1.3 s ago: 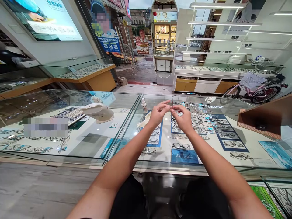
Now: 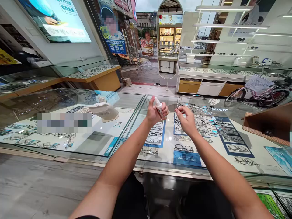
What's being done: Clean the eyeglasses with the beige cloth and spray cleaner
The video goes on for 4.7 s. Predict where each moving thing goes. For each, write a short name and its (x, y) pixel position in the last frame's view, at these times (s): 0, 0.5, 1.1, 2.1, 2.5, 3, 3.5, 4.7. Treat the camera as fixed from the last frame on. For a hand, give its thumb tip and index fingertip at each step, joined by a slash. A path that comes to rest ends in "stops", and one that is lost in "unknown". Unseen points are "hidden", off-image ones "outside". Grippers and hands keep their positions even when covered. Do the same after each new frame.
thin metal-frame eyeglasses: (181, 108) (175, 110) (175, 110) (181, 106) stops
small white spray bottle: (158, 106) (166, 111) (167, 113) (148, 101) (142, 103) (144, 105) stops
beige cleaning cloth: (149, 121) (149, 121) (149, 121) (149, 121) (149, 121) (149, 121) (161, 117) (166, 114)
left hand: (151, 93)/(161, 110) (167, 103)/(169, 113) (170, 105)/(170, 115) (151, 103)/(150, 103) (147, 106)/(144, 104) (148, 103)/(142, 98) (160, 119)/(159, 116) (168, 104)/(170, 105)

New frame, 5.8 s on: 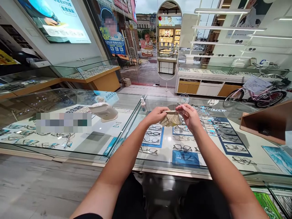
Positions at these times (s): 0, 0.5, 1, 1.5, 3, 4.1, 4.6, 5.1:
thin metal-frame eyeglasses: (180, 106) (180, 106) (176, 107) (174, 108) stops
beige cleaning cloth: (170, 119) (169, 120) (169, 109) (172, 108) stops
left hand: (166, 114)/(170, 117) (173, 113)/(168, 117) (167, 101)/(161, 105) (167, 100)/(168, 104) (170, 103)/(170, 106) (170, 102)/(171, 107) (170, 103)/(170, 109) (173, 106)/(171, 108)
right hand: (181, 105)/(180, 108) (181, 106)/(180, 108) (176, 109)/(174, 112) (173, 112)/(172, 115) (172, 113)/(170, 116) stops

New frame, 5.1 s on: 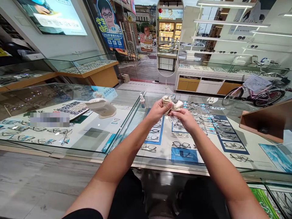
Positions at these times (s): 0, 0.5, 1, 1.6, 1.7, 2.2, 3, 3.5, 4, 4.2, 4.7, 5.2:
thin metal-frame eyeglasses: (173, 106) (174, 104) (182, 99) (180, 103) stops
beige cleaning cloth: (171, 104) (171, 101) (175, 113) (176, 114) (176, 114) (174, 115) (173, 117) (175, 116) (177, 116) (174, 115) (176, 116) (176, 117)
left hand: (173, 103)/(171, 105) (167, 96)/(170, 99) (175, 105)/(177, 112) (178, 106)/(180, 108) (179, 108)/(180, 107) (177, 105)/(178, 107) (177, 104)/(178, 109) (180, 110)/(179, 108) (178, 107)/(179, 111) (180, 110)/(178, 109) (177, 108)/(177, 112) (177, 107)/(177, 112)
right hand: (171, 112)/(169, 114) (176, 108)/(173, 110) (183, 102)/(180, 103) (178, 105)/(175, 104) (178, 104)/(175, 104) (178, 106)/(177, 107) stops

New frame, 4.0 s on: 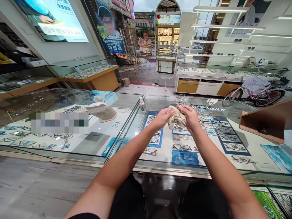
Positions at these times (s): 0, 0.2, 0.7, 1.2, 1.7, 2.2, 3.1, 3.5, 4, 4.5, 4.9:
thin metal-frame eyeglasses: (180, 105) (179, 106) (178, 106) (179, 107) (178, 106) (179, 106) (186, 106) (183, 109) (175, 108) (168, 115) (169, 118)
beige cleaning cloth: (177, 118) (174, 118) (175, 119) (175, 119) (175, 120) (171, 120) (173, 105) (171, 106) (169, 107) (170, 108) (168, 113)
left hand: (177, 110)/(178, 113) (179, 112)/(178, 111) (176, 111)/(177, 114) (176, 110)/(176, 114) (175, 108)/(177, 113) (176, 109)/(178, 109) (175, 111)/(175, 107) (174, 114)/(178, 109) (171, 106)/(169, 110) (175, 110)/(173, 109) (172, 105)/(169, 112)
right hand: (178, 107)/(177, 107) (177, 108)/(177, 108) (178, 107)/(177, 108) (177, 108)/(176, 108) (177, 108)/(176, 108) (176, 108)/(175, 109) (187, 102)/(186, 102) (181, 105)/(180, 105) (179, 108)/(177, 107) (173, 114)/(176, 117) (171, 115)/(174, 119)

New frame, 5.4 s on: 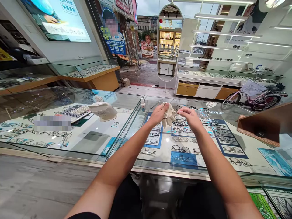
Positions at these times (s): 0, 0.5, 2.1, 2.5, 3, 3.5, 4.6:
thin metal-frame eyeglasses: (174, 114) (174, 119) (179, 109) stops
beige cleaning cloth: (169, 115) (176, 120) (164, 115) (161, 112) (161, 111) (160, 113) (161, 110)
left hand: (169, 103)/(168, 112) (178, 114)/(179, 118) (166, 105)/(167, 108) (159, 106)/(163, 104) (160, 107)/(160, 107) (160, 102)/(161, 101) (163, 111)/(161, 101)
right hand: (178, 111)/(178, 114) (178, 109)/(178, 111) (185, 106)/(185, 107) stops

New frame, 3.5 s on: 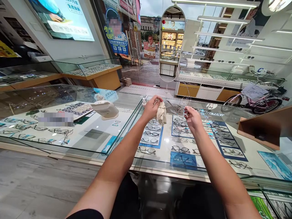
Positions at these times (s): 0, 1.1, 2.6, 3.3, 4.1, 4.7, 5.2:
thin metal-frame eyeglasses: (179, 109) (180, 109) (182, 109) (187, 110) (178, 109) (179, 108) (191, 69)
left hand: (162, 102)/(163, 102) (164, 111)/(162, 101) (157, 118)/(158, 119) (181, 117)/(182, 112) (165, 101)/(165, 102) (165, 101)/(165, 99) (167, 64)/(170, 57)
right hand: (186, 107)/(186, 108) (186, 107)/(186, 107) (186, 107)/(186, 107) (192, 104)/(191, 105) (196, 109)/(191, 106) (196, 103)/(192, 102) (219, 70)/(215, 67)

